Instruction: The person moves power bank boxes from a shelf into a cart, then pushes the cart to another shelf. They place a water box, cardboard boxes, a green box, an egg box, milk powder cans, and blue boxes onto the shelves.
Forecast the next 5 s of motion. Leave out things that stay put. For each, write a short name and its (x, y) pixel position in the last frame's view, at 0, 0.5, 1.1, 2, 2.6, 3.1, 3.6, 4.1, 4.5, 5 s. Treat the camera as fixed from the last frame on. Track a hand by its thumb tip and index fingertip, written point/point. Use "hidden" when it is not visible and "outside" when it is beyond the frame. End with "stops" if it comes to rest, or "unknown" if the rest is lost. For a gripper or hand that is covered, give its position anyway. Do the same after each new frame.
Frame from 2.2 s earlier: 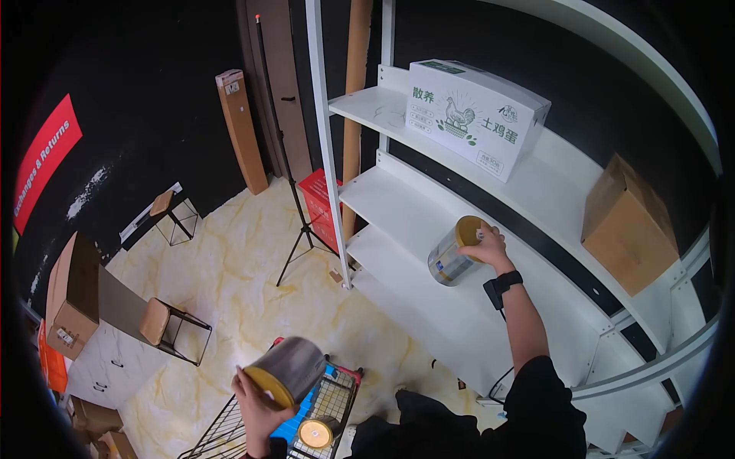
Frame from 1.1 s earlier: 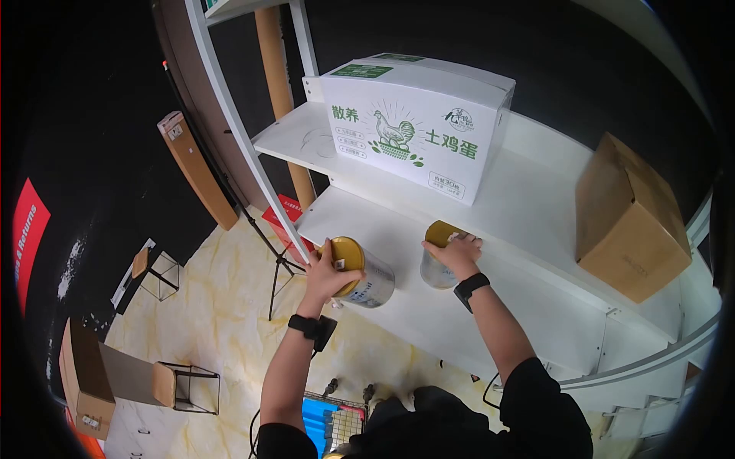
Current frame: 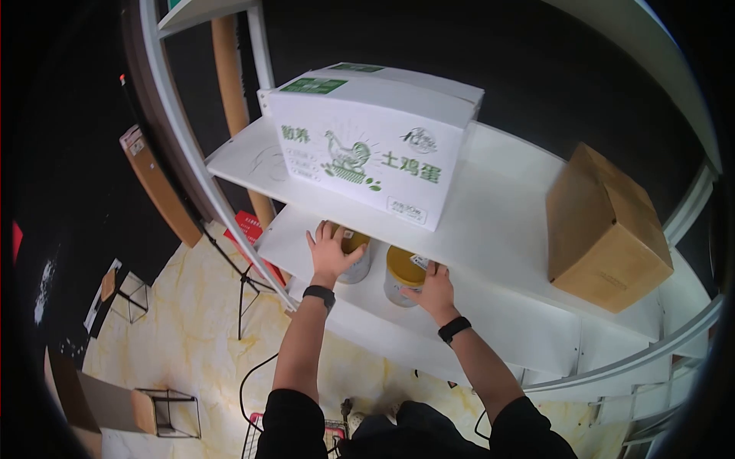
gold-lidded milk powder can: outside outside outside outside outside (348, 384) (475, 303) (464, 292) stops
wire shopping cart with red corners: (322, 439) (322, 439) (322, 439) (322, 439) (322, 439) (322, 439) (322, 439) outside outside outside
left hand: (359, 256)/(344, 233) (270, 441)/(264, 440) outside outside outside (350, 426)/(291, 379) (371, 425)/(356, 409) outside outside outside
right hand: (404, 292)/(434, 257) (405, 288)/(429, 254) (355, 349)/(348, 324) (344, 368)/(331, 345) (309, 453)/(273, 433) (365, 410)/(367, 372) (461, 328)/(496, 299) (455, 318)/(474, 293) (462, 350)/(478, 330) (478, 456)/(478, 447)

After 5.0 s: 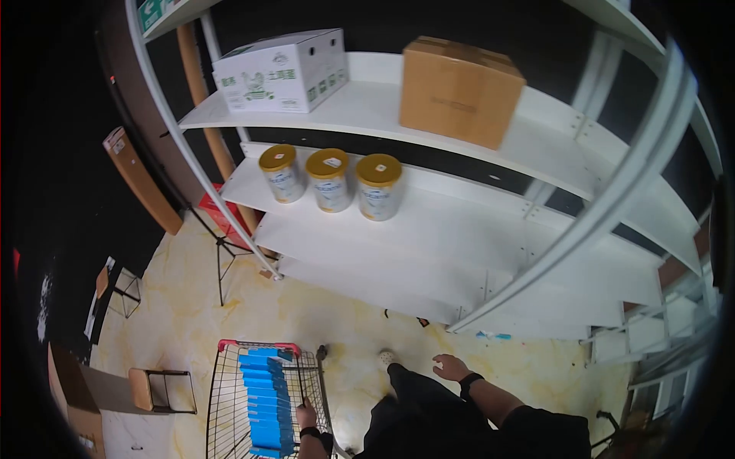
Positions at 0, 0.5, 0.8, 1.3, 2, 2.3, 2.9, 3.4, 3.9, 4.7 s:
wire shopping cart with red corners: (266, 402) (295, 423) outside outside outside outside (279, 435) (265, 418) (275, 389) (275, 389)
bunch of blue and white boxes: (266, 402) (266, 402) (266, 402) (266, 402) (266, 402) (266, 402) (266, 402) (266, 402) (316, 393) (315, 399)
left hand: (306, 397)/(308, 409) (336, 411)/(340, 425) (377, 429)/(377, 442) (427, 451)/outside outside outside (363, 447)/(352, 457) (335, 442)/(313, 428) (255, 410)/(248, 415) (248, 414)/(250, 412)
right hand: (435, 365)/(435, 356) (493, 387)/(495, 382) (491, 380)/(491, 374) (426, 428)/(412, 425) (435, 454)/(431, 446) (433, 448)/(417, 441) (395, 428)/(382, 412) (355, 396)/(363, 390) (344, 381)/(358, 377) (331, 377)/(337, 369)

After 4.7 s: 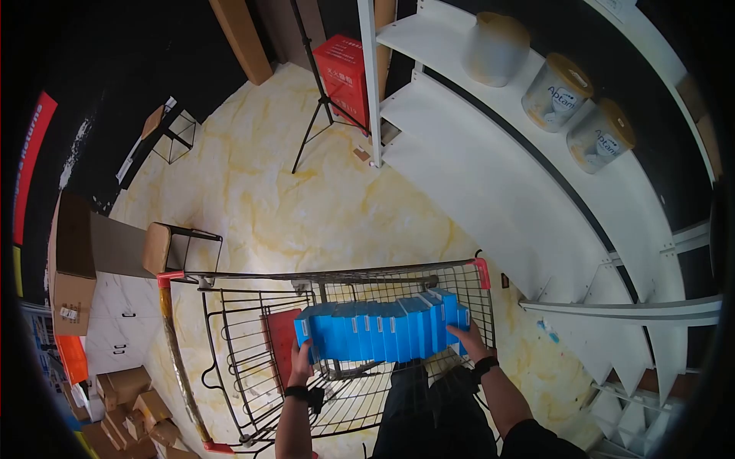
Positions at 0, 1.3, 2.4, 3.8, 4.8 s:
bunch of blue and white boxes: (381, 329) (635, 274) (522, 202) (525, 207) (509, 191)
left hand: (308, 341)/(308, 334) (551, 274)/(553, 243) (560, 215)/(547, 204) (557, 251)/(554, 228) unknown
right hand: (449, 327)/(453, 316) (604, 334)/(613, 319) (573, 219)/(572, 222) (587, 229)/(588, 230) unknown

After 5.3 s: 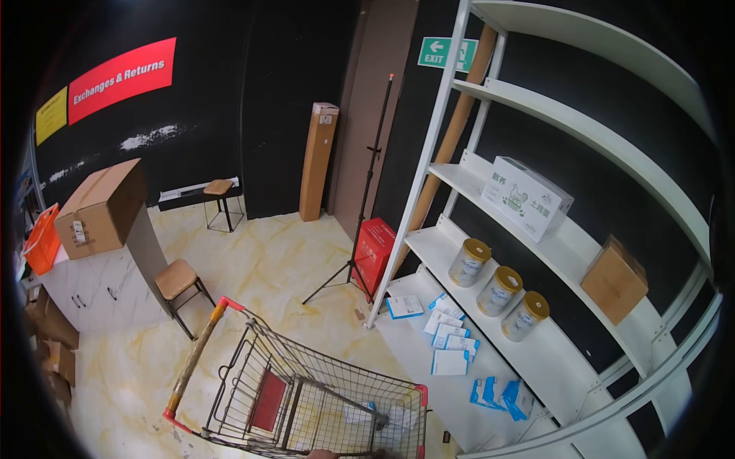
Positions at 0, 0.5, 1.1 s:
wire shopping cart with red corners: hidden (305, 397) (284, 426)

